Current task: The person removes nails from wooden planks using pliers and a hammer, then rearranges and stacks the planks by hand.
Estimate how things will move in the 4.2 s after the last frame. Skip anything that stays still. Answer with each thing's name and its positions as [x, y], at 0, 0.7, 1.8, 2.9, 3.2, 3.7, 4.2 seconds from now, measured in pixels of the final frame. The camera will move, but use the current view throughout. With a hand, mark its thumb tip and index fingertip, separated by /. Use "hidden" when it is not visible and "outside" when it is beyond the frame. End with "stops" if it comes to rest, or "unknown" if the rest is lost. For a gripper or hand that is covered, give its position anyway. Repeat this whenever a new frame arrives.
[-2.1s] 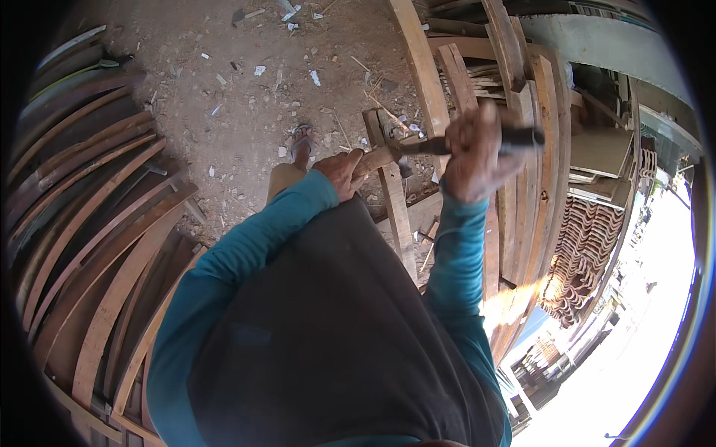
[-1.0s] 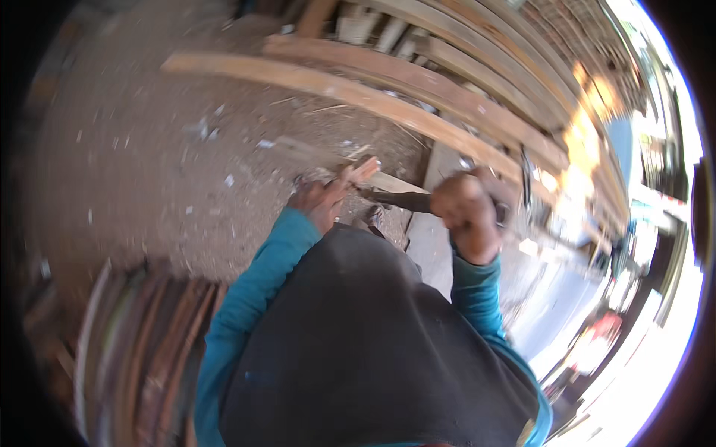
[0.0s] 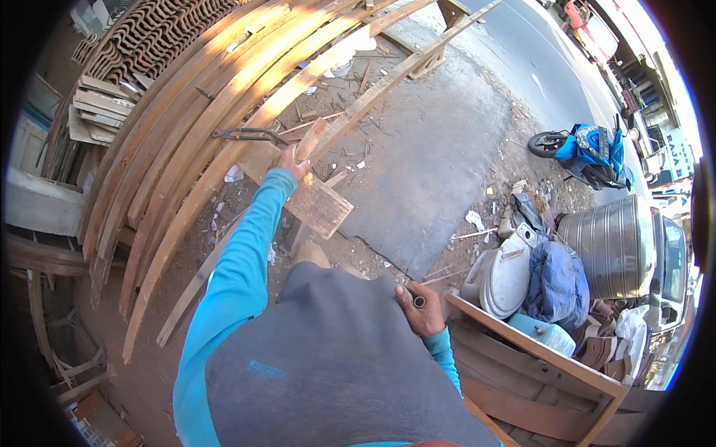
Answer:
claw hammer with dark handle: [417, 301] [372, 120] [344, 122] [311, 137] [334, 125] [389, 80] [357, 60]
short reddish wooden block: [308, 144] [301, 176] [325, 199] [333, 210] stops
long light-brown wooden plank: [352, 115] [352, 115] [352, 115] [352, 115] [352, 115] [368, 112] [359, 132]
left hand: [307, 165]/[294, 148] [298, 198]/[286, 174] [345, 220]/[318, 219] [294, 220]/[268, 218] [282, 213]/[258, 199] [289, 213]/[273, 200] [341, 155]/[328, 146]
right hand: [396, 290]/[402, 295] [446, 118]/[421, 121] [377, 143]/[382, 145] [339, 151]/[344, 144] [363, 140]/[368, 138] [398, 98]/[407, 101] [373, 81]/[385, 87]

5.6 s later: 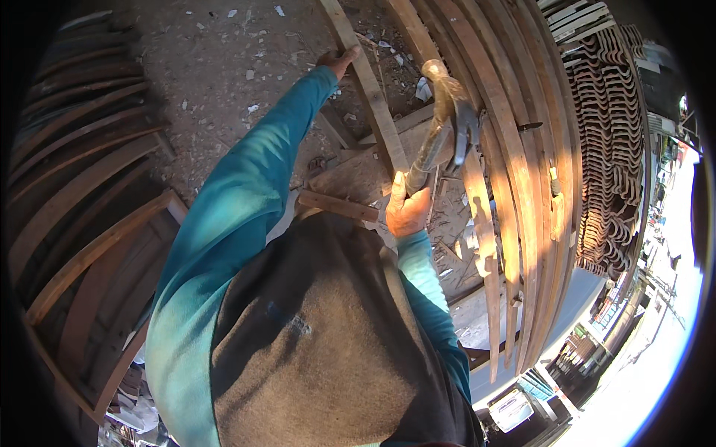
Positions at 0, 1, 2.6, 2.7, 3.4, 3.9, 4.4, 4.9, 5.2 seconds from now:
claw hammer with dark handle: [434, 136] [398, 146] [419, 258] [422, 262] [423, 351] [393, 358] [414, 362] [468, 386] [480, 360]
long light-brown wooden plank: [394, 156] [388, 131] [427, 258] [427, 258] [444, 293] [454, 312] [447, 309] [438, 291] [436, 288]
left hand: [357, 49]/[349, 56] [356, 28]/[340, 40] [369, 70]/[352, 52] [387, 90]/[375, 67] [418, 230]/[427, 206] [428, 272]/[461, 269] [429, 272]/[449, 262] [424, 270]/[437, 238] [417, 269]/[437, 244]
right hand: [392, 178]/[406, 176] [387, 186]/[404, 175] [384, 275]/[387, 277] [386, 278]/[388, 280] [390, 342]/[380, 341] [368, 346]/[356, 346] [392, 355]/[382, 353] [455, 374]/[450, 371] [459, 354]/[456, 352]

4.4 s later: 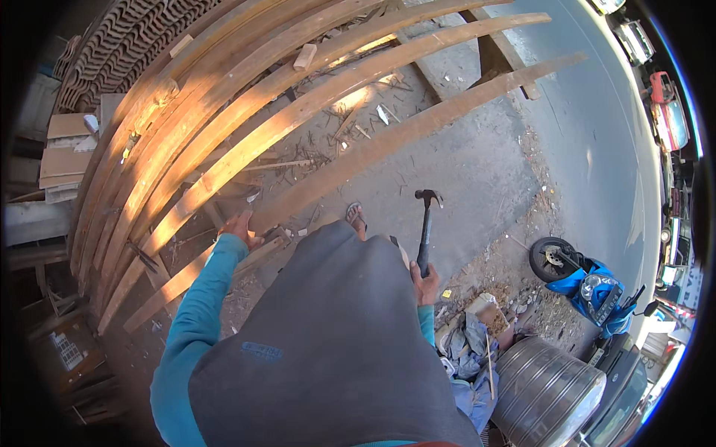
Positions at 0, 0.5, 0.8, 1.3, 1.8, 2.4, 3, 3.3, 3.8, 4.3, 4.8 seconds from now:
claw hammer with dark handle: [426, 229] [444, 149] [342, 153] [231, 247] [216, 256] [292, 203] [297, 87] [261, 26] [248, 4] stops
long light-brown wooden plank: [341, 171] [306, 204] [295, 215] [282, 231] [281, 227] [299, 230] [335, 225] [334, 231] [312, 247] stops
long weathered plank with nail holes: [213, 106] [213, 106] [213, 106] [213, 106] [213, 106] [213, 106] [213, 106] [213, 106] [213, 106] [213, 106] [192, 127]
left hand: [259, 243]/[250, 214] [252, 257]/[227, 240] [258, 259]/[228, 243] [271, 254]/[240, 248] [253, 253]/[243, 246] [271, 257]/[240, 252] [267, 272]/[238, 262] [266, 274]/[239, 264] [274, 271]/[249, 258] stops
right hand: [412, 262]/[417, 267] [431, 166]/[432, 172] [359, 184]/[367, 181] [263, 254]/[263, 234] [253, 271]/[265, 259] [324, 217]/[340, 204] [328, 102]/[340, 94] [288, 35]/[295, 25] [272, 3]/outside [272, 71]/[258, 53] [241, 86]/[230, 65]

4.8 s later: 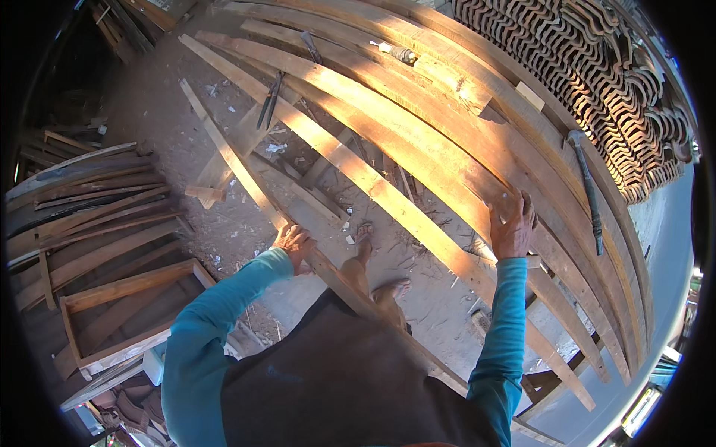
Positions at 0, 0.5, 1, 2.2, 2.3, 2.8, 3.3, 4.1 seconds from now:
long light-brown wooden plank: [341, 285] [323, 274] stops
long weathered plank with nail holes: [442, 148] [412, 135] [390, 119] [396, 114] [409, 129] [403, 126] [410, 123] [499, 176]
left hand: [307, 270]/[313, 239] [344, 166]/[339, 149] [338, 133]/[332, 122] [345, 97]/[334, 61] [367, 112]/[363, 70] [341, 85]/[358, 66] [337, 71]/[360, 55] [420, 243]/[431, 208]
right hand: [496, 206]/[520, 188] [394, 141]/[418, 112] [397, 135]/[415, 108] [415, 134]/[418, 102] [417, 135]/[423, 106] [421, 145]/[420, 118] [420, 131]/[427, 107] [520, 289]/[540, 285]

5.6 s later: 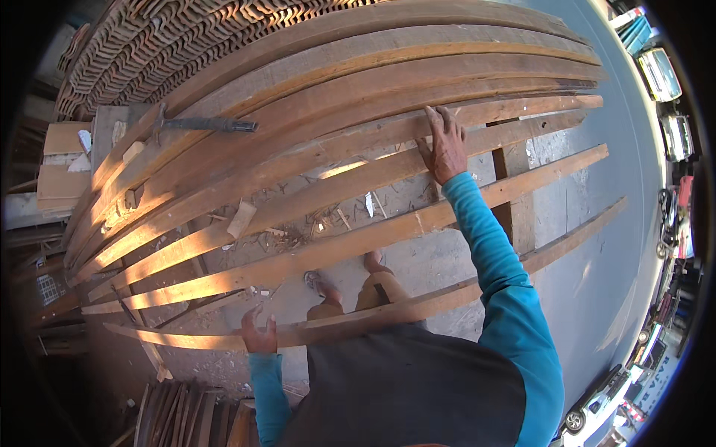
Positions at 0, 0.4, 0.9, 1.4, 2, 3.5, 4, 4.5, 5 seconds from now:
long weathered plank with nail holes: [263, 179] [255, 179] [251, 185] [308, 198] [260, 212] [303, 197] [268, 201] [260, 202] [257, 202]
left hand: [271, 318]/[260, 309] [308, 302]/[297, 293] [295, 306]/[288, 298] [288, 218]/[279, 198] [359, 199]/[334, 177] [339, 195]/[315, 172] [322, 188]/[298, 174] [264, 205]/[263, 212] [247, 195]/[248, 198]
right hand: [425, 142]/[433, 108] [432, 133]/[416, 103] [461, 142]/[446, 109] [442, 181]/[430, 149] [438, 110]/[435, 105] [412, 102]/[411, 106] [407, 191]/[402, 156] [414, 191]/[413, 163] [415, 175]/[414, 148]

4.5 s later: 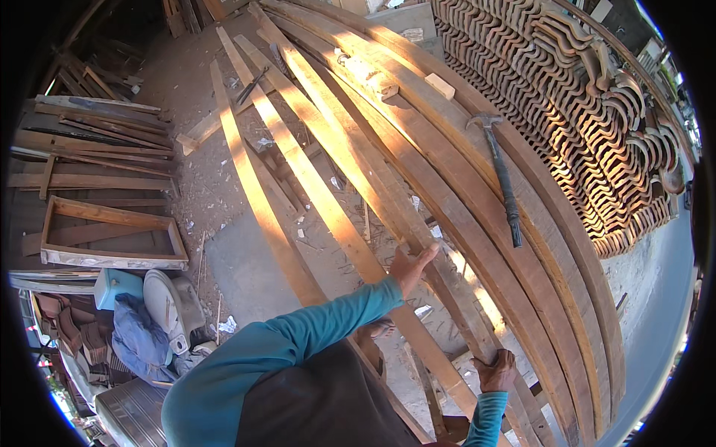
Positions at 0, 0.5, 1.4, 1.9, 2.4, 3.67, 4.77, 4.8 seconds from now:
long light-brown wooden plank: [311, 296] [311, 296] [311, 296] [311, 296] [311, 296] [311, 296] [363, 367] [362, 367]
long weathered plank with nail holes: [425, 240] [433, 246] [414, 205] [421, 200] [336, 272] [297, 316] [326, 368] [326, 368]
left hand: [430, 251]/[414, 244] [446, 242]/[436, 237] [373, 171]/[393, 180] [395, 162]/[411, 170] [317, 238]/[332, 242] [274, 274]/[300, 277] [281, 266]/[308, 250] [281, 267]/[307, 250]
right hand: [474, 364]/[496, 355] [491, 363]/[513, 356] [509, 377]/[525, 353] [526, 398]/[556, 387] [446, 439]/[467, 432] [387, 436]/[410, 435] [364, 386]/[385, 377] [363, 385]/[384, 377]

